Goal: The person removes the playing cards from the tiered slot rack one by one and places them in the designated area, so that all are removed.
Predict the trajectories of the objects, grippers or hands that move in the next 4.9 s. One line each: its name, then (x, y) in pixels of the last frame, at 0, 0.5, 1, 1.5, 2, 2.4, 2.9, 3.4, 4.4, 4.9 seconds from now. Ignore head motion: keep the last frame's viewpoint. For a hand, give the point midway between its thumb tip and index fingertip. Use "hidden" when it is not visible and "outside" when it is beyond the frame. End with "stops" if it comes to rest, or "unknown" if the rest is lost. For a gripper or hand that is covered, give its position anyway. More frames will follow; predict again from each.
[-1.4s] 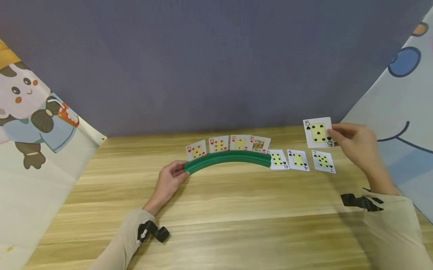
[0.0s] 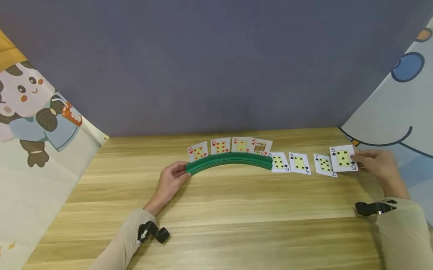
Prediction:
five of spades card: (344, 158) (349, 166) stops
right hand: (354, 157) (365, 167) (366, 167) (367, 167) (367, 165) (359, 155) (339, 146) (311, 143) (269, 151) (271, 151)

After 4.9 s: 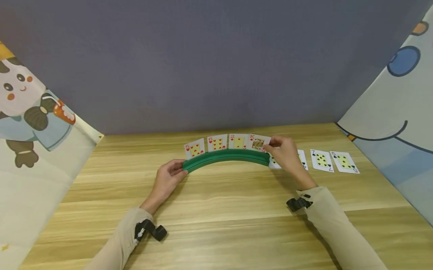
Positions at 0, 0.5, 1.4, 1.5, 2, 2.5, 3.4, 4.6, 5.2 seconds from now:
king of diamonds card: (259, 144) (261, 142) (279, 153) (280, 153) (278, 159) (278, 170) (280, 183) (283, 189) (279, 188)
right hand: (268, 147) (272, 146) (290, 157) (291, 157) (290, 158) (289, 167) (290, 184) (293, 189) (273, 160)

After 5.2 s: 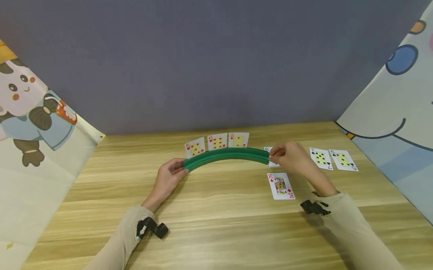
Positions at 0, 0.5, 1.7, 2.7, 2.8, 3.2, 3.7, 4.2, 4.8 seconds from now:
two of diamonds card: (238, 141) (238, 141) (239, 140) (244, 138) (247, 138) (256, 142) (268, 148) (288, 157) (301, 164)
right hand: (273, 158) (253, 133) (248, 142) (254, 139) (256, 140) (265, 143) (280, 150) (301, 161) (314, 167)

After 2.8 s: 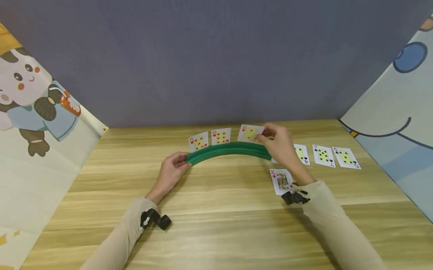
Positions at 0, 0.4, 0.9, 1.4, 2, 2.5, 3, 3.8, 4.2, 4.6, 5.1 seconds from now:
two of diamonds card: (251, 134) (260, 138) (273, 144) (292, 154) (305, 161) (310, 165) (312, 175) (311, 180) (312, 181) (311, 183) (307, 183)
right hand: (260, 136) (269, 139) (284, 147) (304, 158) (317, 164) (323, 165) (324, 175) (323, 181) (324, 184) (324, 183) (316, 174)

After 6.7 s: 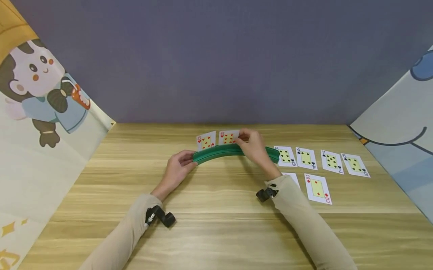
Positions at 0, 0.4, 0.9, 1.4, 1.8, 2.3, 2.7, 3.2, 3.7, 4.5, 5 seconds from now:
six of hearts card: (229, 139) (230, 137) (231, 133) (236, 132) (250, 139) (273, 149) (290, 155) (315, 157) (338, 160) (347, 173) (349, 185)
right hand: (237, 138) (238, 138) (240, 134) (245, 133) (260, 141) (285, 153) (301, 158) (327, 163) (351, 166) (360, 175) (363, 184)

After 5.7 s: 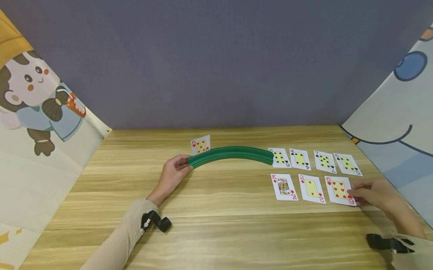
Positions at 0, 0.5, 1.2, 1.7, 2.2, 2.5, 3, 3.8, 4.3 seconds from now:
right hand: (354, 192) (354, 192) (352, 195) (345, 184) (317, 169) (292, 161) (247, 146) (207, 143) (207, 147)

